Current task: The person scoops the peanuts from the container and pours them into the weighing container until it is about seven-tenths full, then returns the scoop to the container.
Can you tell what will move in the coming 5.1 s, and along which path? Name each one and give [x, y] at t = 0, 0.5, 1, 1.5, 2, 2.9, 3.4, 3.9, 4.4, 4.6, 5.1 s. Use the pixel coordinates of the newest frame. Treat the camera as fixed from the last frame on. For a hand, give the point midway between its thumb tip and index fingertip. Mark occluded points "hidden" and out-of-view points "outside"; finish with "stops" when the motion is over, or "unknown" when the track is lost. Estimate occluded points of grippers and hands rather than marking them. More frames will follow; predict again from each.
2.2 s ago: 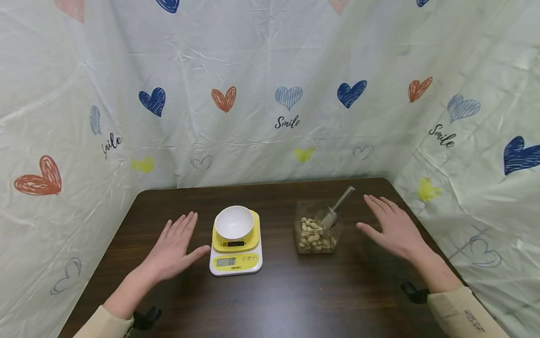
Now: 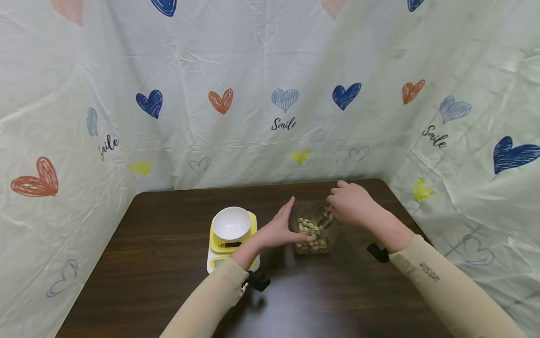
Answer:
metal scoop: [326, 215] [326, 215] [326, 217] [320, 216] [320, 213] [322, 212] [323, 211] [323, 212] [324, 209] [325, 208] [328, 204]
right hand: [338, 210] [337, 212] [338, 214] [336, 210] [335, 209] [338, 207] [339, 206] [338, 207] [339, 203] [340, 203] [344, 200]

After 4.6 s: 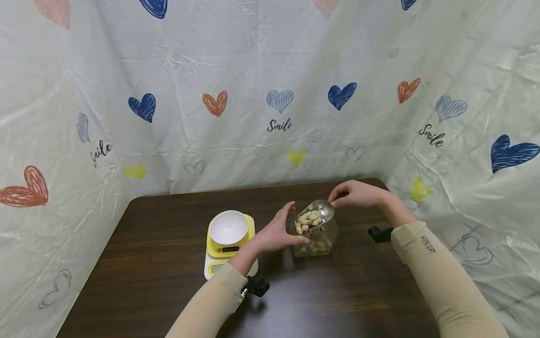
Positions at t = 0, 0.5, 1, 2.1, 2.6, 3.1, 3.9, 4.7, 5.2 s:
metal scoop: [322, 210] [326, 206] [323, 202] [279, 202] [265, 207] [258, 210] [259, 207] [294, 193] [314, 192]
left hand: [309, 220] [309, 219] [300, 215] [227, 226] [228, 230] [229, 230] [228, 230] [238, 217] [278, 223]
right hand: [338, 204] [342, 201] [342, 199] [299, 199] [284, 203] [275, 205] [277, 201] [314, 190] [336, 189]

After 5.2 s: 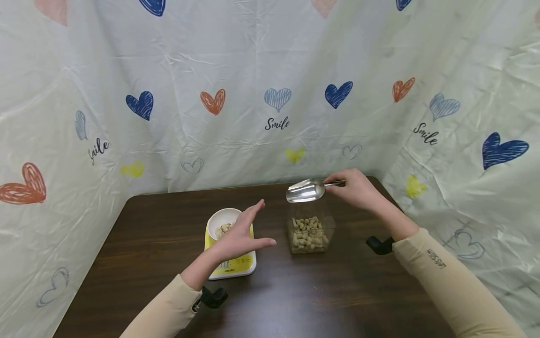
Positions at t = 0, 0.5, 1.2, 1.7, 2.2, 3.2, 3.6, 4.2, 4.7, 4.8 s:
metal scoop: [311, 190] [321, 197] [318, 208] [315, 208] [313, 213] [313, 219] [314, 217] [315, 214] stops
left hand: [276, 220] [294, 221] [303, 217] stops
right hand: [333, 186] [342, 191] [336, 202] [332, 200] [329, 206] [328, 215] [327, 211] [330, 207] stops

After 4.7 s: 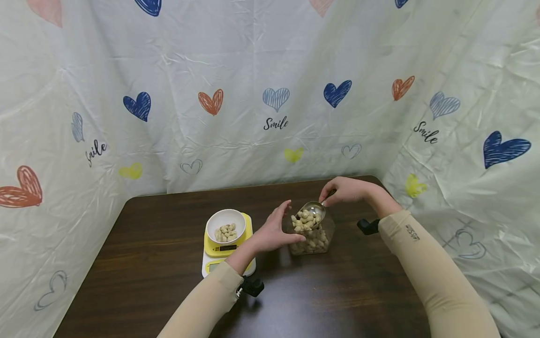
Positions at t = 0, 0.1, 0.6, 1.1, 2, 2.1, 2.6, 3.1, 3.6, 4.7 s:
metal scoop: [314, 211] [314, 211] [315, 211] [318, 207] [322, 203] [322, 202] [316, 195] [297, 195] [274, 200] [251, 208]
right hand: [329, 204] [329, 204] [330, 204] [334, 199] [340, 197] [340, 196] [336, 190] [317, 191] [294, 195] [269, 203]

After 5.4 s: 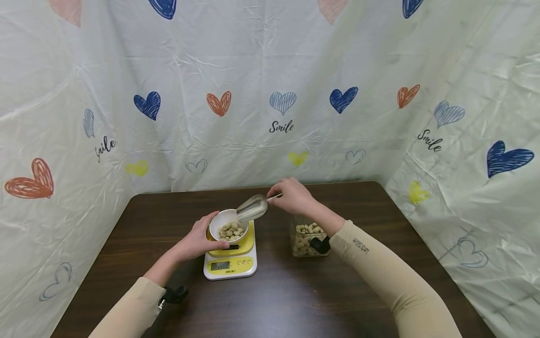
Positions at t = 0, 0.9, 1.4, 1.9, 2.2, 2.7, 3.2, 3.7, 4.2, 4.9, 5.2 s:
metal scoop: [256, 206] [286, 198] [309, 198] [322, 205] [323, 209] [318, 213] [317, 217] [313, 221] stops
left hand: [229, 228] [231, 215] [258, 218] [286, 224] [297, 223] [304, 220] [307, 218] stops
right hand: [275, 200] [305, 194] [331, 193] [343, 199] [343, 203] [337, 208] [334, 209] [327, 215] [321, 216] [323, 217] [328, 216]

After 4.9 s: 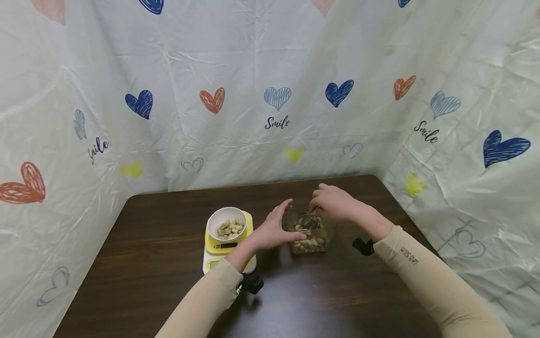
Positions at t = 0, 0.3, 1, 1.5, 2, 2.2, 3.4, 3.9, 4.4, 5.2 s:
metal scoop: [309, 221] [311, 219] [314, 213] [316, 212] [318, 212] [318, 212] [320, 210] [321, 208] [319, 201] [297, 197]
left hand: [306, 216] [306, 217] [306, 217] [306, 217] [306, 217] [306, 217] [306, 217] [306, 217] [294, 212] [225, 210]
right hand: [320, 213] [325, 212] [330, 205] [333, 204] [335, 206] [336, 206] [338, 206] [340, 204] [340, 196] [320, 193]

